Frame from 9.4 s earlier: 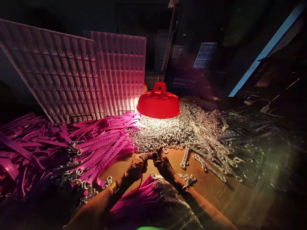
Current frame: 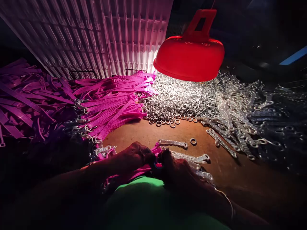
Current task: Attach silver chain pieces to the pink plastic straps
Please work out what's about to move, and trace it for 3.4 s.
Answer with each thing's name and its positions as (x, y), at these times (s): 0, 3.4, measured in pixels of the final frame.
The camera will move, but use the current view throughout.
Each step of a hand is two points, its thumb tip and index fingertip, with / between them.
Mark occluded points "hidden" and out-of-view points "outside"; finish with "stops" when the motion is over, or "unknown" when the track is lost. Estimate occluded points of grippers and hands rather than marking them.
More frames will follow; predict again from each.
right hand: (160, 171)/(158, 164) (170, 120)/(170, 118)

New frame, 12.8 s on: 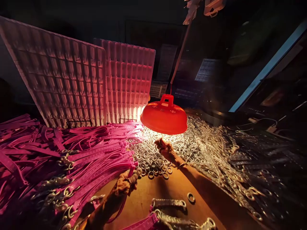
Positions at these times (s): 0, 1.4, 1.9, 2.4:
pink plastic strap: (124, 199) (133, 184) (119, 215) (130, 173)
left hand: (139, 176)/(138, 177) (142, 185)/(140, 185) (136, 187)/(133, 191) (133, 170)/(136, 172)

